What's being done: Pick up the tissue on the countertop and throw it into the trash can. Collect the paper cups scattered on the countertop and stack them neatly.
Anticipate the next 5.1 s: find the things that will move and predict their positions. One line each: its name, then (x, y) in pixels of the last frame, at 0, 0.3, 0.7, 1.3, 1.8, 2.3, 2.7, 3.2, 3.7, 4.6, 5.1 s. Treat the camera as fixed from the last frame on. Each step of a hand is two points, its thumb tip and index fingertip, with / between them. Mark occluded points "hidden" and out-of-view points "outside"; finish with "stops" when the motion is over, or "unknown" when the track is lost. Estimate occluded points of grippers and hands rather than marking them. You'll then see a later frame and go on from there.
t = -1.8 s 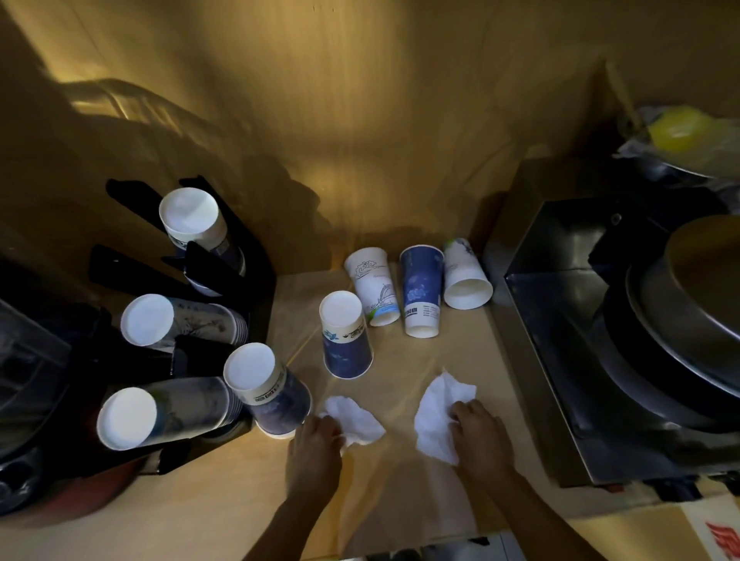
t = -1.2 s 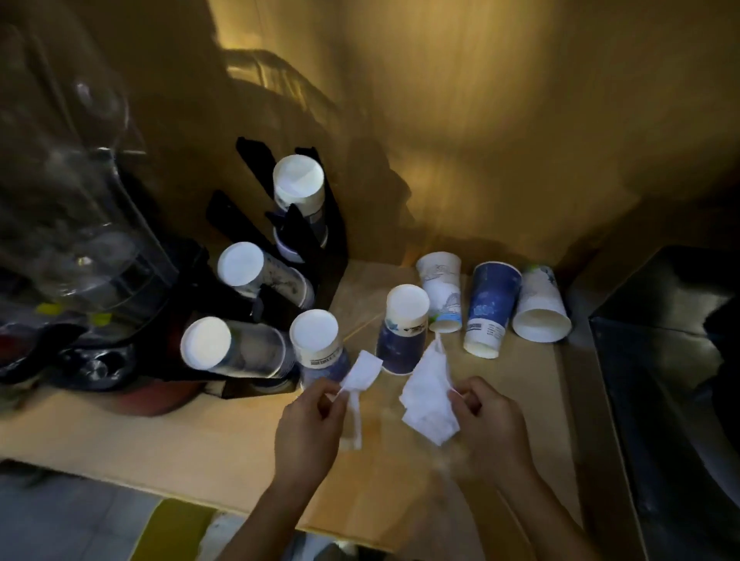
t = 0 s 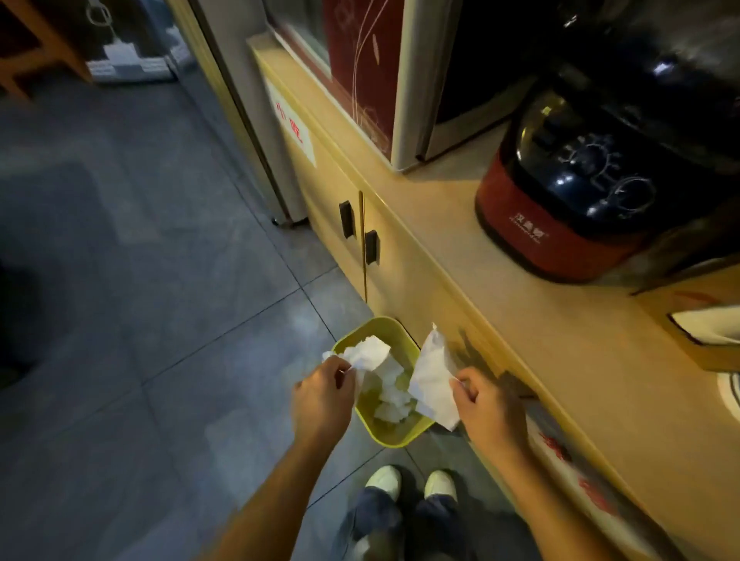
large white tissue: (434, 379) (411, 389) (391, 388) (391, 388) (391, 388) hidden hidden hidden hidden hidden hidden
left hand: (351, 364)/(352, 372) (361, 372)/(365, 375) (372, 392)/(362, 384) (356, 311)/(342, 286) (610, 312)/(575, 252) outside unknown
right hand: (454, 382)/(457, 387) (421, 382)/(422, 388) (397, 398)/(407, 377) (379, 319)/(397, 278) (613, 335)/(682, 270) outside outside outside outside outside outside

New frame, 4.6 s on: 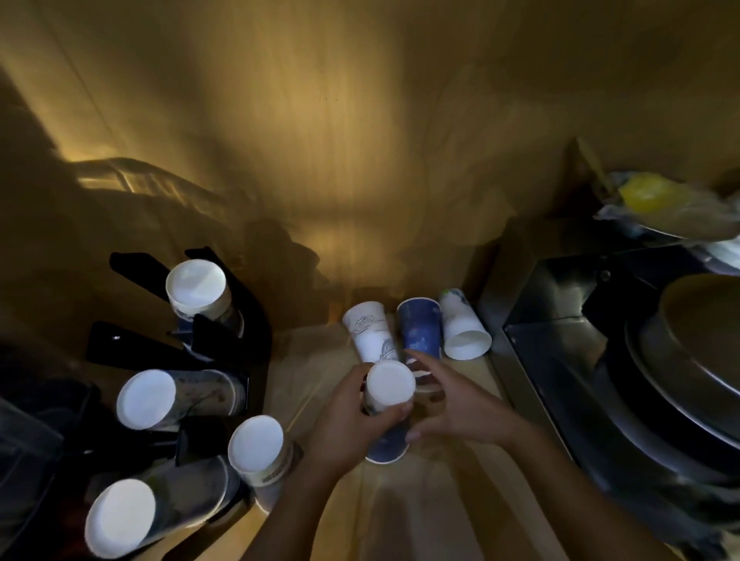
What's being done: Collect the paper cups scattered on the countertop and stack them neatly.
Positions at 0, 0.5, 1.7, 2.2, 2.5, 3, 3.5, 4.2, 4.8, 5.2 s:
blue paper cup: (388, 411) (364, 412) (369, 411) hidden hidden hidden hidden hidden hidden hidden
blue paper cup: (421, 331) (420, 334) (421, 308) (376, 417) (374, 414) (336, 347) (328, 331) stops
white patterned paper cup: (370, 331) (370, 331) (370, 331) (370, 331) (370, 331) (370, 331) (374, 336) (412, 327) (388, 350) (387, 357)
white patterned paper cup: (462, 325) (462, 325) (462, 325) (462, 325) (462, 325) (462, 325) (462, 325) (462, 325) (454, 322) (444, 339)
left hand: (414, 403)/(394, 367) (382, 408)/(359, 379) (384, 416)/(362, 381) (359, 399)/(341, 375) (387, 413)/(368, 383) (344, 348)/(323, 328) (339, 328)/(312, 316) (418, 348)/(396, 313) (408, 367)/(382, 331) (409, 378)/(381, 338)
right hand: (401, 436)/(398, 350) (447, 383)/(417, 369) (442, 286)/(457, 246) (378, 421)/(368, 382) (377, 419)/(368, 375) (382, 371)/(380, 341) (368, 362)/(395, 345) (399, 324)/(414, 300) (440, 304)/(462, 296) (421, 330)/(440, 300)

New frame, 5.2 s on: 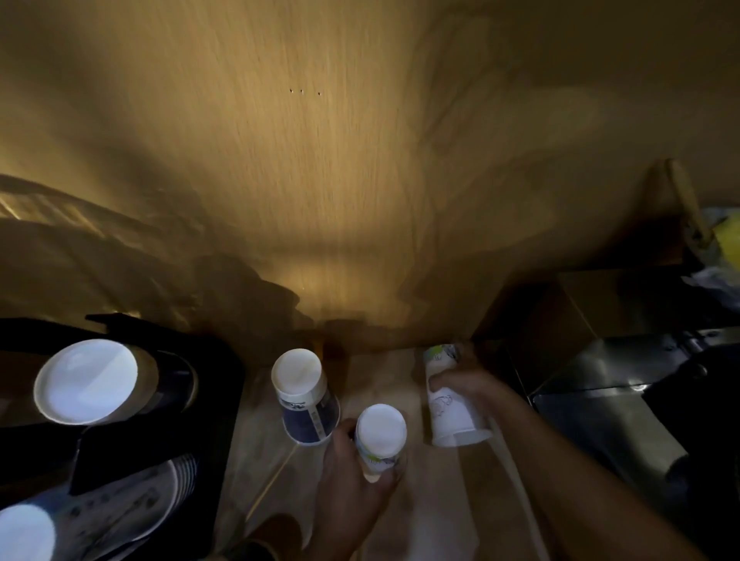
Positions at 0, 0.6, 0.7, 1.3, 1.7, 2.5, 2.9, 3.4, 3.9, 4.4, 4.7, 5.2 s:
white patterned paper cup: (379, 442) outside outside hidden hidden hidden hidden hidden hidden hidden hidden hidden
white patterned paper cup: (453, 397) (430, 386) (426, 423) (402, 538) (409, 492) (396, 454) (396, 505) stops
white patterned paper cup: hidden hidden hidden hidden hidden hidden hidden hidden hidden (366, 508) (316, 555) outside
left hand: (407, 468)/(373, 415) (406, 510)/(375, 463) (405, 524)/(377, 476) (374, 520)/(362, 488) (398, 483)/(403, 459) (363, 437)/(369, 413) outside/(194, 512) outside outside outside outside/(281, 526) outside/(324, 549)
right hand: (425, 385)/(450, 341) (420, 402)/(476, 328) (414, 446)/(464, 362) outside/(405, 489) (401, 498)/(409, 441) (403, 441)/(409, 386) outside/(211, 502) outside (317, 556)/(327, 495) outside outside (340, 555)/outside

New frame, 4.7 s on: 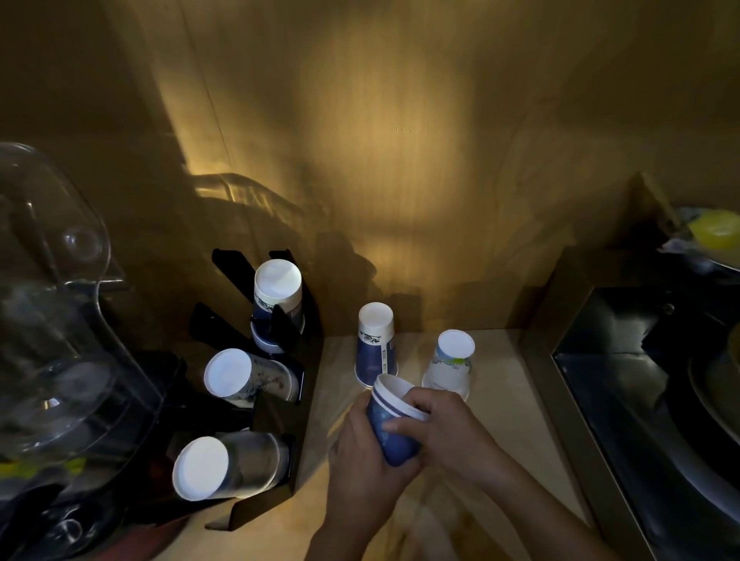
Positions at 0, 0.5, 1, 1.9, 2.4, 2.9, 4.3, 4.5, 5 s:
blue paper cup: (393, 434) (407, 470) (406, 517) (386, 517) (376, 491) (380, 477) (408, 487) (405, 489) (399, 479)
white patterned paper cup: (400, 393) (415, 398) (445, 399) (437, 423) (495, 344) (450, 366) stops
blue paper cup: hidden (413, 410) (424, 441) (412, 473) (394, 439) (391, 425) (434, 372) (417, 391) (393, 382)
left hand: (431, 457)/(374, 385) (450, 462)/(406, 386) (449, 493)/(398, 414) (426, 523)/(398, 421) (418, 498)/(377, 410) (415, 476)/(367, 402) (439, 446)/(406, 408) (436, 448)/(399, 404) (398, 402)/(388, 395)
right hand: (381, 418)/(397, 425) (417, 386)/(425, 413) (459, 359)/(480, 390) (457, 462)/(446, 386) (467, 371)/(507, 324) (446, 403)/(453, 375) (449, 344)/(453, 348) (429, 384)/(430, 385) (430, 427)/(405, 376)

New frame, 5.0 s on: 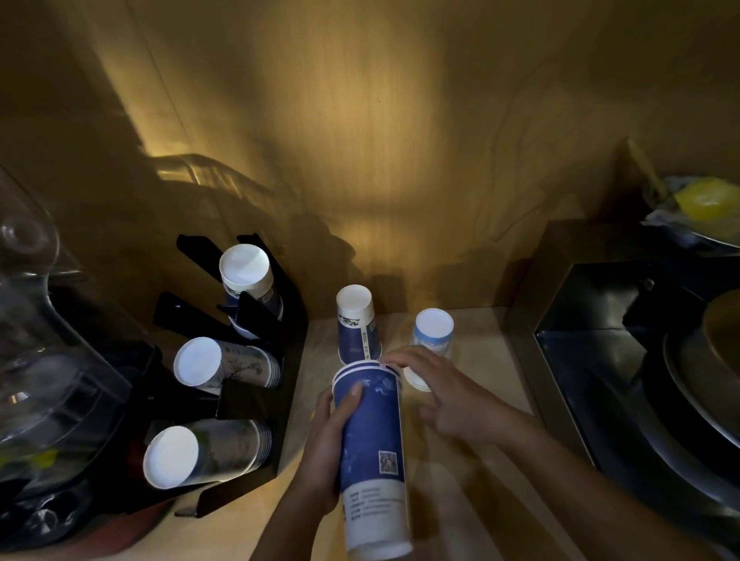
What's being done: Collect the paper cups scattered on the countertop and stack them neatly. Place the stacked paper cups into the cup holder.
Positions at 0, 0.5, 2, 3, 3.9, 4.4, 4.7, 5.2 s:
blue paper cup: (373, 460) (367, 350) (363, 335) (349, 237) (214, 186) (251, 197) (256, 204) (241, 204)
left hand: (367, 386)/(362, 379) (360, 375)/(352, 337) (375, 367)/(344, 327) (352, 287)/(313, 235) (226, 271)/(164, 190) (252, 264)/(214, 206) (250, 270)/(212, 216) (241, 276)/(197, 197)
right hand: (403, 410)/(374, 361) (367, 377)/(373, 306) (357, 354)/(365, 329) (326, 288)/(346, 252) (189, 270)/(209, 202) (221, 263)/(243, 218) (225, 268)/(237, 230) (213, 268)/(235, 226)

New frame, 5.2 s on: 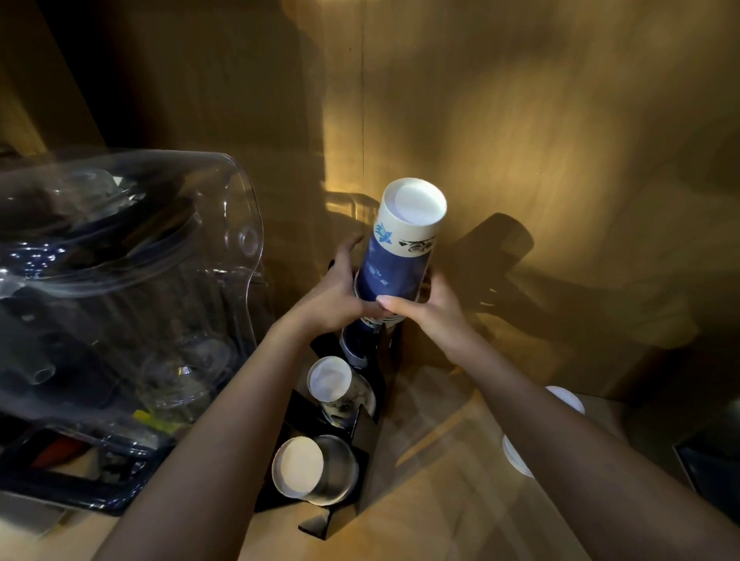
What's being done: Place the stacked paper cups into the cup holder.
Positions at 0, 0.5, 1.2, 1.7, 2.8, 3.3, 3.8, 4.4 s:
blue paper cup: (400, 245) (383, 229) (383, 291) (386, 293) (383, 300) stops
white patterned paper cup: (543, 428) (543, 428) (543, 428) (543, 428) (545, 428) (542, 425) (487, 354) (326, 333)
left hand: (393, 311)/(368, 232) (383, 293)/(361, 232) (378, 314)/(361, 252) (388, 313)/(378, 267) (564, 455)/(546, 397) (564, 443)/(552, 390) (512, 378)/(491, 317) (340, 366)/(311, 300)
right hand: (376, 300)/(402, 265) (366, 282)/(393, 246) (361, 307)/(391, 242) (376, 303)/(378, 283) (544, 441)/(564, 396) (538, 435)/(554, 393) (494, 370)/(500, 314) (310, 362)/(328, 283)

